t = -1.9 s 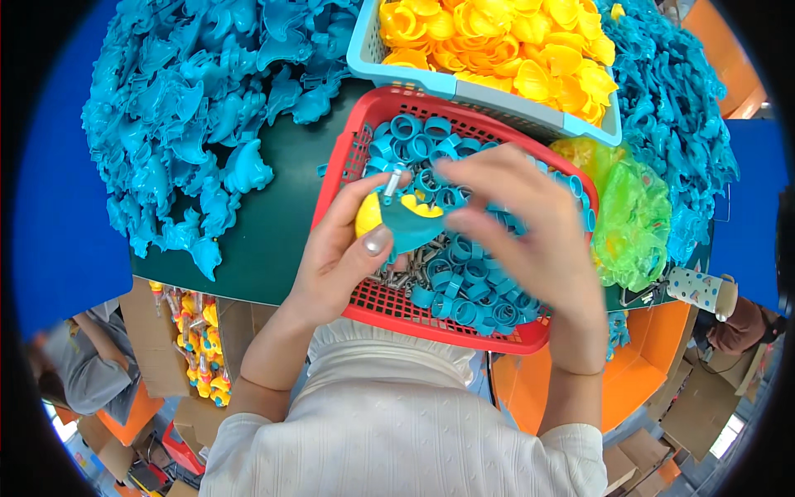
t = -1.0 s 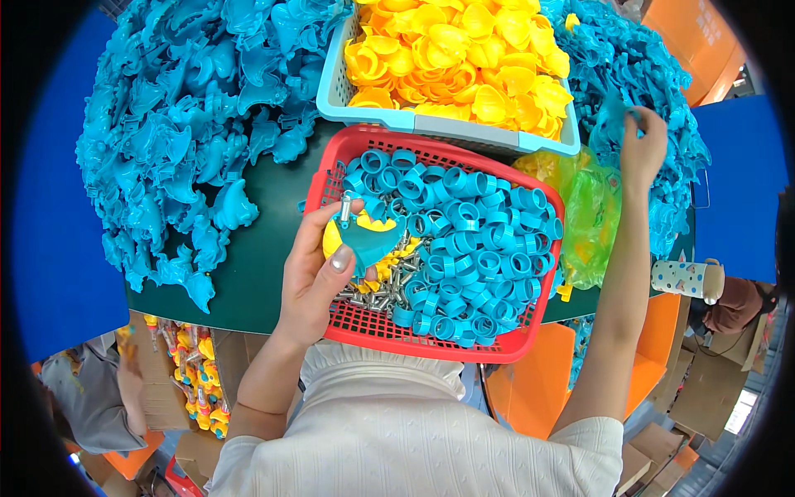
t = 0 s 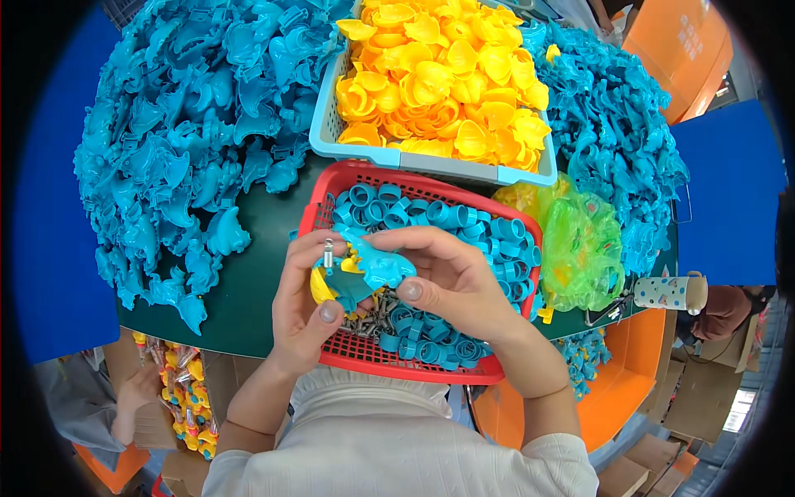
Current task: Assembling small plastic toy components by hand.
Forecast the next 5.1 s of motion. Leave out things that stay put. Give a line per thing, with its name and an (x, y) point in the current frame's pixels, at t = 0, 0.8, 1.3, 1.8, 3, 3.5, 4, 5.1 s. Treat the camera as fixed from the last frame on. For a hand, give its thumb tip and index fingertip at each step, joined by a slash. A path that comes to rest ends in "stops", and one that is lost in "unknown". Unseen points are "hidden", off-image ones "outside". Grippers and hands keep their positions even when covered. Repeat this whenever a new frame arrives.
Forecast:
blue and yellow toy dinosaur body with metal pin: (342, 281) (351, 266) (355, 274) (363, 278) (368, 278) (372, 280) (373, 282) (364, 274)
blue dinosaur shell half (cover): (379, 263) (387, 259) (390, 261) (392, 265) (394, 264) (398, 268) (394, 283) (369, 298)
left hand: (338, 305)/(336, 242) (370, 299)/(346, 228) (381, 318)/(351, 242) (386, 325)/(361, 248) (382, 328)/(363, 254) (386, 333)/(371, 260) (398, 345)/(376, 246) (378, 334)/(342, 248)
right hand: (404, 289)/(380, 241) (390, 303)/(395, 215) (390, 312)/(387, 215) (391, 313)/(388, 224) (397, 313)/(392, 222) (405, 322)/(393, 230) (382, 322)/(385, 234) (389, 316)/(389, 240)

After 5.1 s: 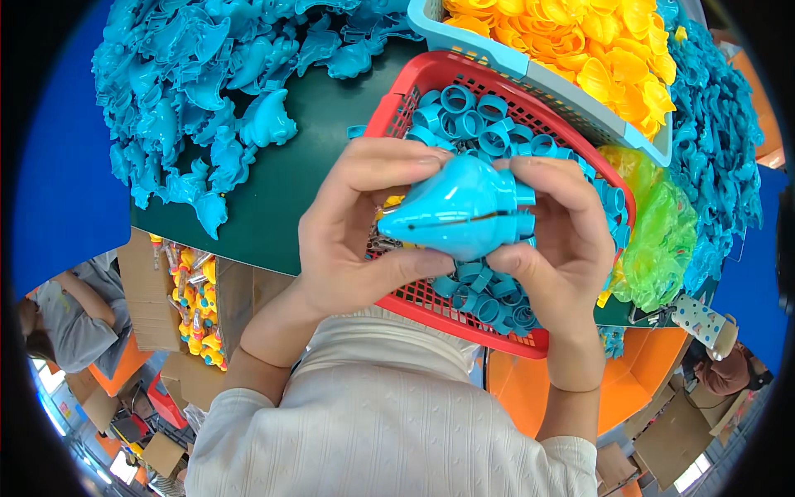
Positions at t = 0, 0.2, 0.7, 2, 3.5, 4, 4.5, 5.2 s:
blue and yellow toy dinosaur body with metal pin: (457, 201) (441, 220) (445, 226) (420, 216) (425, 229) (422, 229) (431, 207) (422, 223)
blue dinosaur shell half (cover): (457, 236) (447, 246) (447, 250) (456, 225) (458, 236) (453, 235) (468, 208) (457, 232)
left hand: (454, 286)/(437, 158) (462, 283)/(466, 174) (464, 289)/(473, 190) (449, 221)/(422, 168) (449, 225)/(423, 173) (433, 214)/(419, 172) (462, 221)/(444, 156) (428, 208)/(436, 171)
right hand: (473, 265)/(503, 165) (482, 271)/(504, 197) (480, 266)/(501, 206) (481, 254)/(465, 191) (472, 282)/(454, 193) (460, 280)/(452, 194) (455, 266)/(465, 185) (440, 290)/(453, 206)

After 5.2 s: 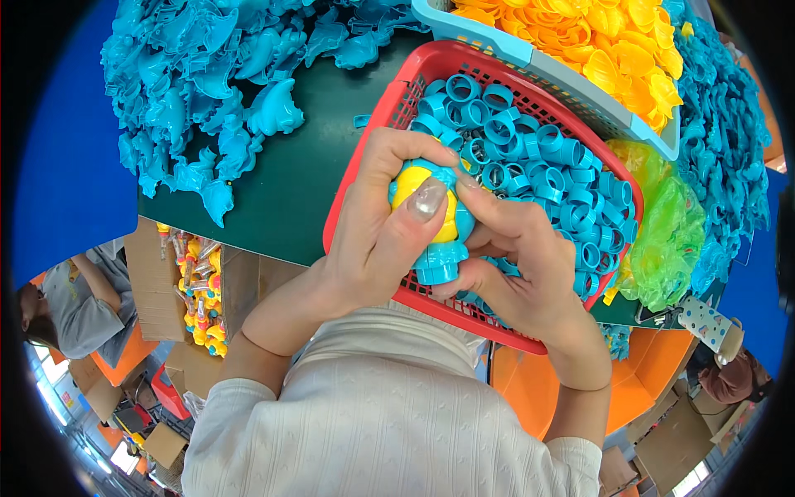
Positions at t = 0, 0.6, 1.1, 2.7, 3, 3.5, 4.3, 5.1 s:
blue and yellow toy dinosaur body with metal pin: (426, 209) (442, 179) (442, 198) (454, 189) (471, 195) (476, 189) (461, 192) (457, 200)
blue dinosaur shell half (cover): (461, 219) (480, 184) (472, 205) (491, 191) (511, 192) (514, 186) (499, 183) (498, 191)
left hand: (432, 193)/(441, 158) (474, 207)/(426, 94) (466, 197)/(453, 153) (470, 198)/(448, 115) (473, 277)/(485, 154) (472, 240)/(489, 147) (464, 256)/(468, 160) (479, 268)/(483, 146)
right hand: (443, 279)/(457, 193) (472, 230)/(493, 146) (478, 256)/(476, 169) (489, 247)/(491, 163) (498, 249)/(517, 157) (491, 252)/(514, 155) (489, 250)/(506, 149) (482, 252)/(503, 160)

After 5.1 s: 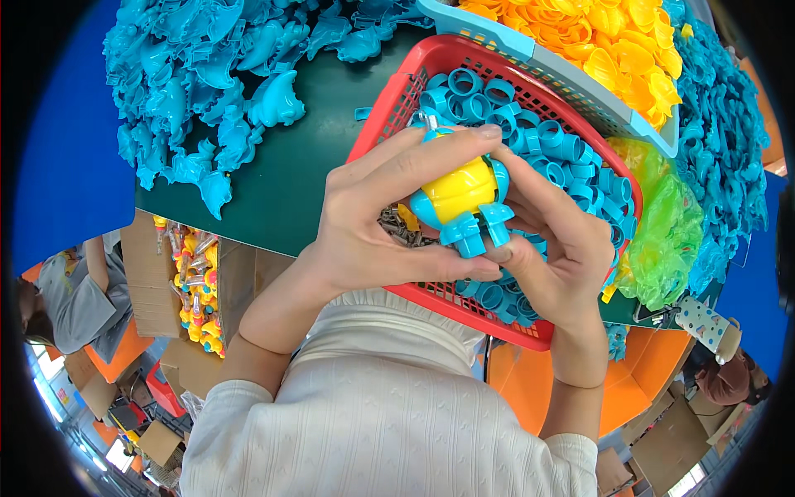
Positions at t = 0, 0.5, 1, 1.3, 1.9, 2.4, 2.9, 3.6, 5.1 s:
blue and yellow toy dinosaur body with metal pin: (458, 190) (454, 187) (465, 174) (458, 186) (457, 177) (463, 180) (484, 165) (460, 195) (447, 159)
blue dinosaur shell half (cover): (499, 181) (497, 180) (504, 163) (498, 175) (499, 170) (504, 169) (514, 145) (479, 161) (456, 126)
left hand: (480, 260)/(485, 136) (483, 283)/(476, 128) (494, 265)/(487, 124) (469, 270)/(469, 129) (482, 279)/(467, 113) (479, 274)/(483, 117) (482, 234)/(462, 89) (469, 271)/(468, 148) (466, 226)/(447, 114)
right hand: (483, 243)/(505, 151) (486, 243)/(506, 150) (489, 229)/(511, 140) (483, 237)/(503, 149) (486, 236)/(505, 146) (488, 231)/(509, 144) (488, 231)/(523, 133) (485, 234)/(503, 159) (485, 235)/(480, 219)

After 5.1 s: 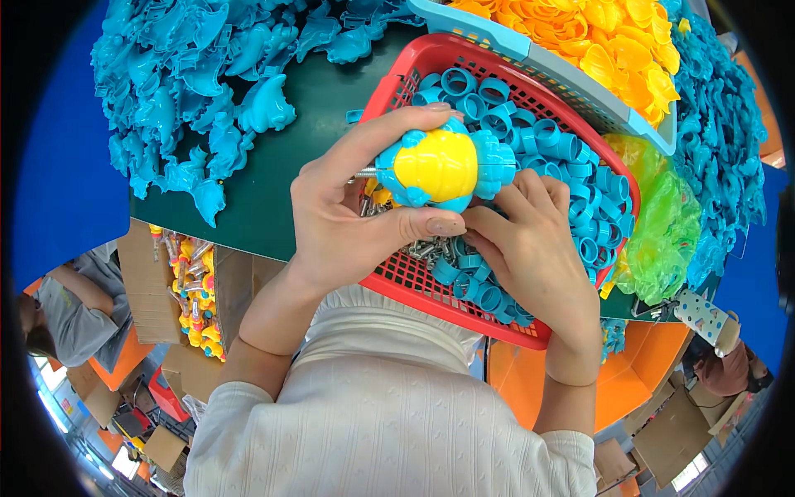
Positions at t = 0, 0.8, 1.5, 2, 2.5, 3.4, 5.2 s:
blue and yellow toy dinosaur body with metal pin: (441, 164) (440, 162) (446, 180) (447, 187) (415, 154) (489, 212) hidden
blue dinosaur shell half (cover): (450, 129) (451, 126) (458, 143) (464, 150) (425, 117) (498, 175) hidden
blue plastic ring: hidden hidden (529, 197) (529, 198) (486, 146) (546, 219) hidden
left hand: (461, 231)/(440, 117) (459, 227)/(436, 112) (459, 251)/(449, 130) (461, 274)/(446, 130) (438, 209)/(403, 108) (470, 258)/(474, 160) (306, 140)/(358, 157)
right hand: (482, 236)/(476, 220) (479, 276)/(482, 257) (506, 214)/(540, 162) (499, 226)/(539, 166) (463, 219)/(496, 129) (495, 282)/(514, 151) (685, 341)/(686, 315)

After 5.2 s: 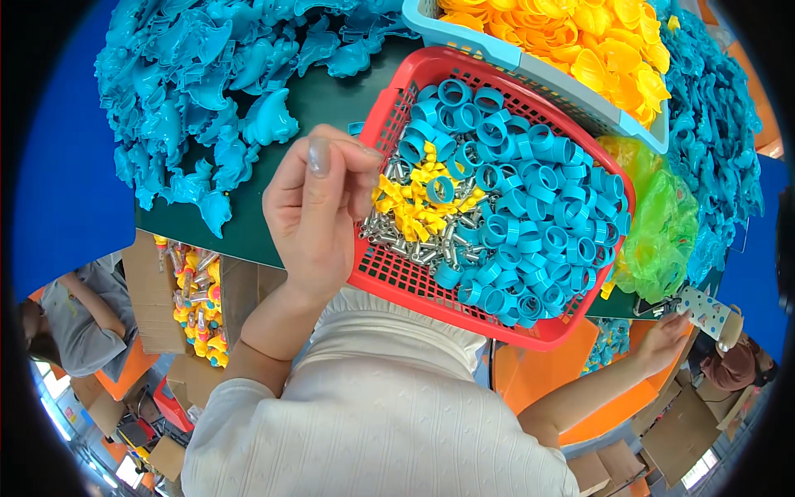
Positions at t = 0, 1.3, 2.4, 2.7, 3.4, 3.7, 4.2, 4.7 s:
blue dinosaur shell half: (268, 119) (457, 183) (421, 121) (423, 143) (436, 195) (432, 198) (409, 198) (406, 198)
small metal pin: hidden hidden hidden hidden (493, 193) (485, 196) (471, 212) (466, 208)
left hand: (322, 148)/(370, 165) (423, 220)/(428, 191) (371, 109)/(398, 75) (403, 145)/(413, 100) (430, 191)/(434, 156) (430, 192)/(434, 160) (456, 204)/(426, 170) (450, 200)/(422, 169)
right hand: (687, 341)/(687, 315) (455, 262)/(474, 171) (457, 233)/(460, 223) (464, 241)/(461, 233) (505, 199)/(508, 183) (493, 205)/(499, 195) (474, 223)/(492, 217) (473, 225)/(484, 208)

